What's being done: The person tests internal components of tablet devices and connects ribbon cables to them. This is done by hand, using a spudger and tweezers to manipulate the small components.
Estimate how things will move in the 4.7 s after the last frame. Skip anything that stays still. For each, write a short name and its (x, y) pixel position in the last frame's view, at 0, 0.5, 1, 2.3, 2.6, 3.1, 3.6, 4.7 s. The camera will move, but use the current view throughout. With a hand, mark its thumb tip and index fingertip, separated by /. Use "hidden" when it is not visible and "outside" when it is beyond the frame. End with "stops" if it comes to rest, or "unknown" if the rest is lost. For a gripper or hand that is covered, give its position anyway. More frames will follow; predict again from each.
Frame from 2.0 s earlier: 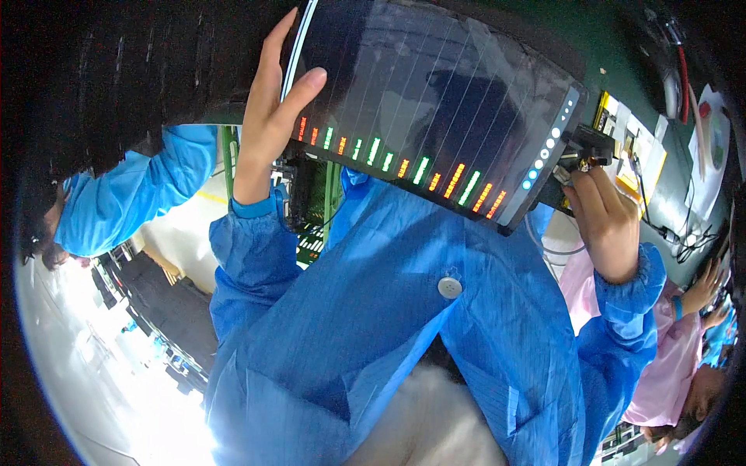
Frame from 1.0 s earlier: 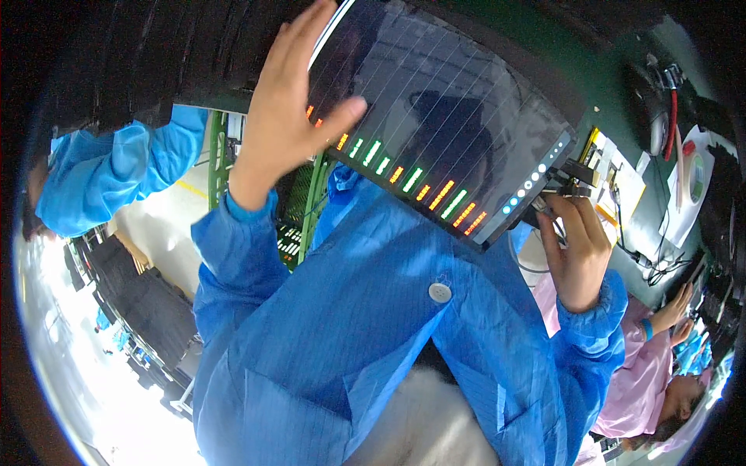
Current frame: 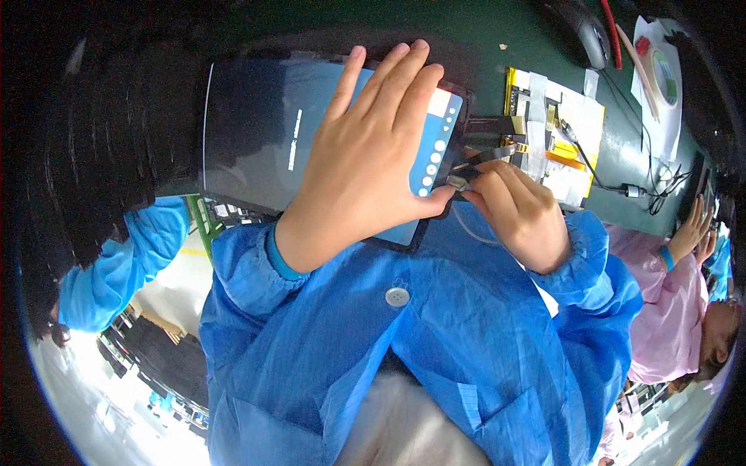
white USB cable: (472, 233) (468, 232) (465, 220) (464, 193) (463, 189) (465, 189) (464, 196) (472, 218)
left hand: (427, 180)/(444, 67) (448, 185)/(453, 62) (451, 188)/(433, 36) (211, 130)/(194, 86) (267, 120)/(191, 66) (444, 195)/(436, 85) (444, 198)/(435, 81) (418, 202)/(440, 55)
right hand: (474, 198)/(483, 185) (480, 205)/(483, 189) (486, 228)/(498, 215) (469, 206)/(474, 195) (472, 204)/(473, 191) (468, 211)/(478, 195) (469, 213)/(472, 195) (499, 227)/(519, 220)

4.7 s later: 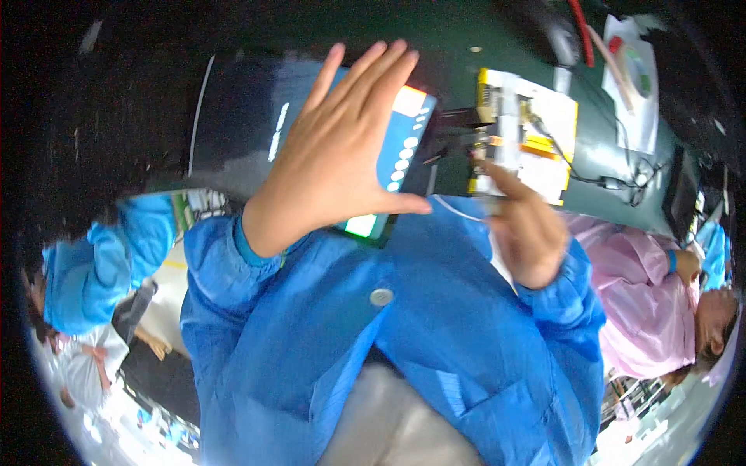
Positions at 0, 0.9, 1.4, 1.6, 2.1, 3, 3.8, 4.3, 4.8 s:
black tablet: (305, 140) (315, 136) (315, 136) (315, 136) (323, 131) (316, 130) (281, 124) (266, 121) (265, 132)
black USB adapter cable: (559, 154) (561, 155) (556, 143) (573, 167) (502, 169) (505, 167) (502, 188) stops
black computer mouse: (550, 33) (550, 33) (550, 33) (550, 33) (550, 33) (550, 33) (537, 22) (539, 17) (526, 19)
left hand: (398, 197)/(417, 55) (307, 230)/(290, 169) (287, 185)/(244, 128) (302, 173)/(253, 114) (206, 138)/(182, 99) (201, 126)/(198, 88) (215, 162)/(167, 129) (228, 166)/(175, 129) (236, 155)/(180, 120)
right hand: (479, 221)/(498, 213) (556, 150)/(562, 139) (562, 135)/(566, 132) (583, 131)/(584, 125) (463, 183)/(475, 172) (440, 180)/(455, 172) (535, 35)/outside (540, 46)/outside (539, 43)/outside

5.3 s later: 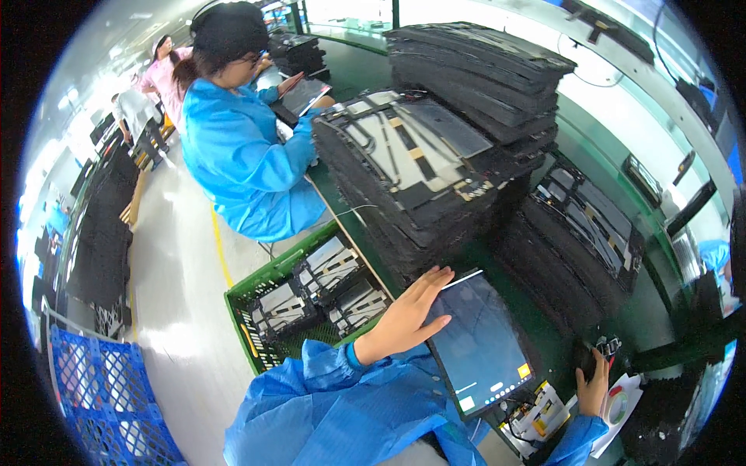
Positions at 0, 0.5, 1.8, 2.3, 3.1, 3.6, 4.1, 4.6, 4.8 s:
black tablet: (480, 343) (430, 338) (457, 344) (454, 345) (455, 345) (456, 346) (457, 348) (467, 347) (467, 336)
black USB adapter cable: (516, 435) (516, 435) (513, 423) (516, 427) (509, 426) (511, 420) (511, 418) (518, 409) (514, 411)
left hand: (446, 319)/(450, 273) (360, 266)/(382, 264) (476, 396)/(529, 358) (478, 396)/(527, 359) (455, 299)/(454, 259) (454, 291)/(458, 261) (454, 292)/(462, 265) (464, 310)/(472, 265) (452, 406)/(485, 399)
right hand: (580, 373)/(597, 350) (585, 376)/(599, 349) (489, 418)/(497, 414) (493, 422)/(500, 418) (489, 417)/(493, 421) (495, 409)/(487, 426) (494, 408)/(484, 425) (505, 428)/(513, 422) (581, 365)/(600, 349)

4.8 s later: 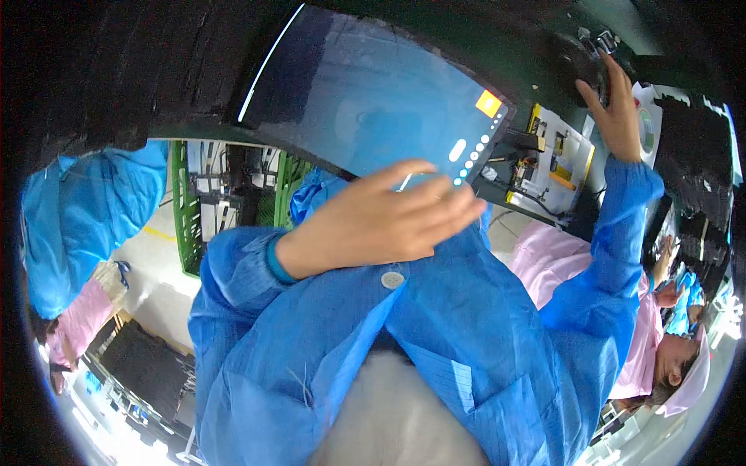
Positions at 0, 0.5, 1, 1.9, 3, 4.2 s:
black tablet: (373, 99) (373, 99) (373, 99) (370, 122) (394, 99) (394, 99)
black USB adapter cable: (525, 196) (525, 196) (533, 182) (532, 201) (589, 154) (587, 153)
left hand: (426, 226)/(467, 195) (446, 236)/(453, 221) (459, 196)/(477, 132) (465, 171)/(507, 94) (489, 197)/(534, 160) (530, 157)/(540, 155)
right hand: (584, 81)/(600, 55) (577, 79)/(591, 49) (532, 190)/(540, 168) (496, 198)/(501, 184) (524, 141)/(517, 130) (531, 193)/(532, 170)

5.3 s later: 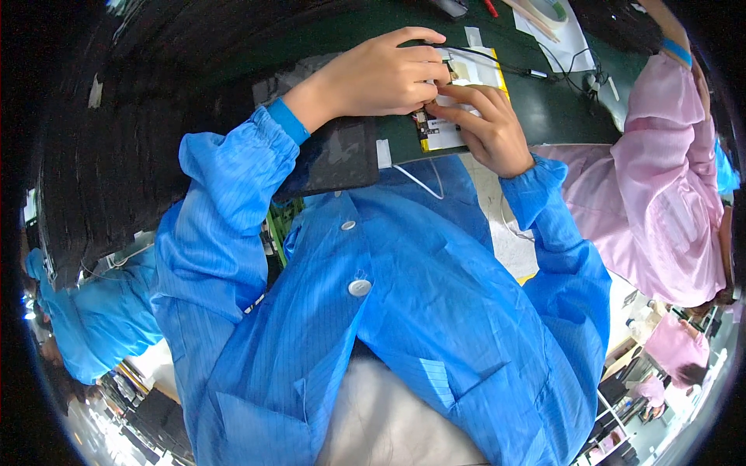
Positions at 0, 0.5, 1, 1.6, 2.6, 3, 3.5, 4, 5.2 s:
black tablet: (303, 134) (303, 134) (303, 134) (274, 133) (287, 116) (265, 111) (296, 134) (294, 149) (282, 135)
red pen-shaped tool: (490, 7) (490, 7) (490, 7) (490, 7) (490, 7) (490, 7) outside (473, 178) (470, 224)
left hand: (423, 99)/(426, 90) (424, 97)/(426, 90) (394, 66)/(409, 22) (328, 204)/(311, 130) (310, 79)/(335, 59) (245, 76)/(244, 38) (368, 186)/(344, 97) (364, 186)/(343, 99) (327, 184)/(290, 98)
right hand: (459, 127)/(433, 110) (461, 128)/(434, 109) (474, 127)/(448, 105) (393, 175)/(374, 136) (338, 130)/(309, 79) (429, 79)/(410, 19) outside (414, 153)/(417, 148) (442, 186)/(432, 169)

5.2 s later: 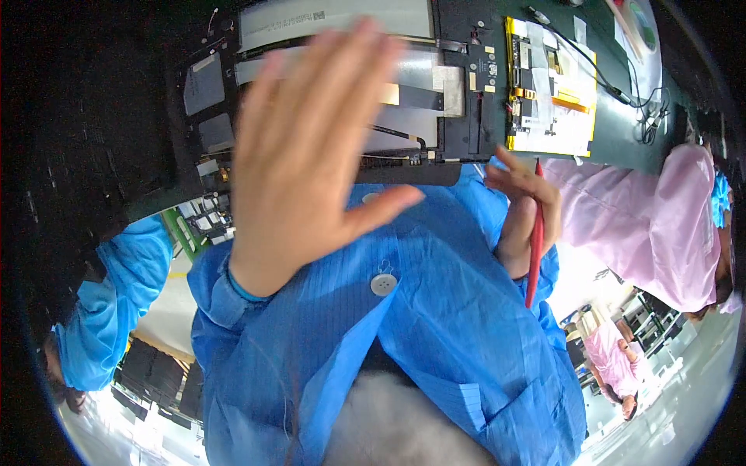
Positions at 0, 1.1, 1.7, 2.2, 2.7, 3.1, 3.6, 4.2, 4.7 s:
black tablet: (344, 93) (417, 97) (452, 85) (430, 91) (392, 100) (378, 105) (361, 112) (349, 114) (330, 87)
red pen-shaped tool: (536, 235) (571, 220) (610, 208) (589, 212) (560, 215) (533, 221) (516, 224) (507, 233) (555, 242)
left hand: (398, 171)/(375, 40) (505, 212)/(514, 198) (535, 200)/(547, 187) (518, 198)/(530, 190) (483, 205)/(497, 198) unknown
right hand: (528, 198)/(515, 169) (540, 169)/(556, 175) (576, 163)/(593, 165) (560, 163)/(574, 169) (526, 167)/(543, 173) (503, 171)/(523, 177) (489, 176)/(507, 182) (482, 181)/(499, 186) (548, 146)/(527, 127)

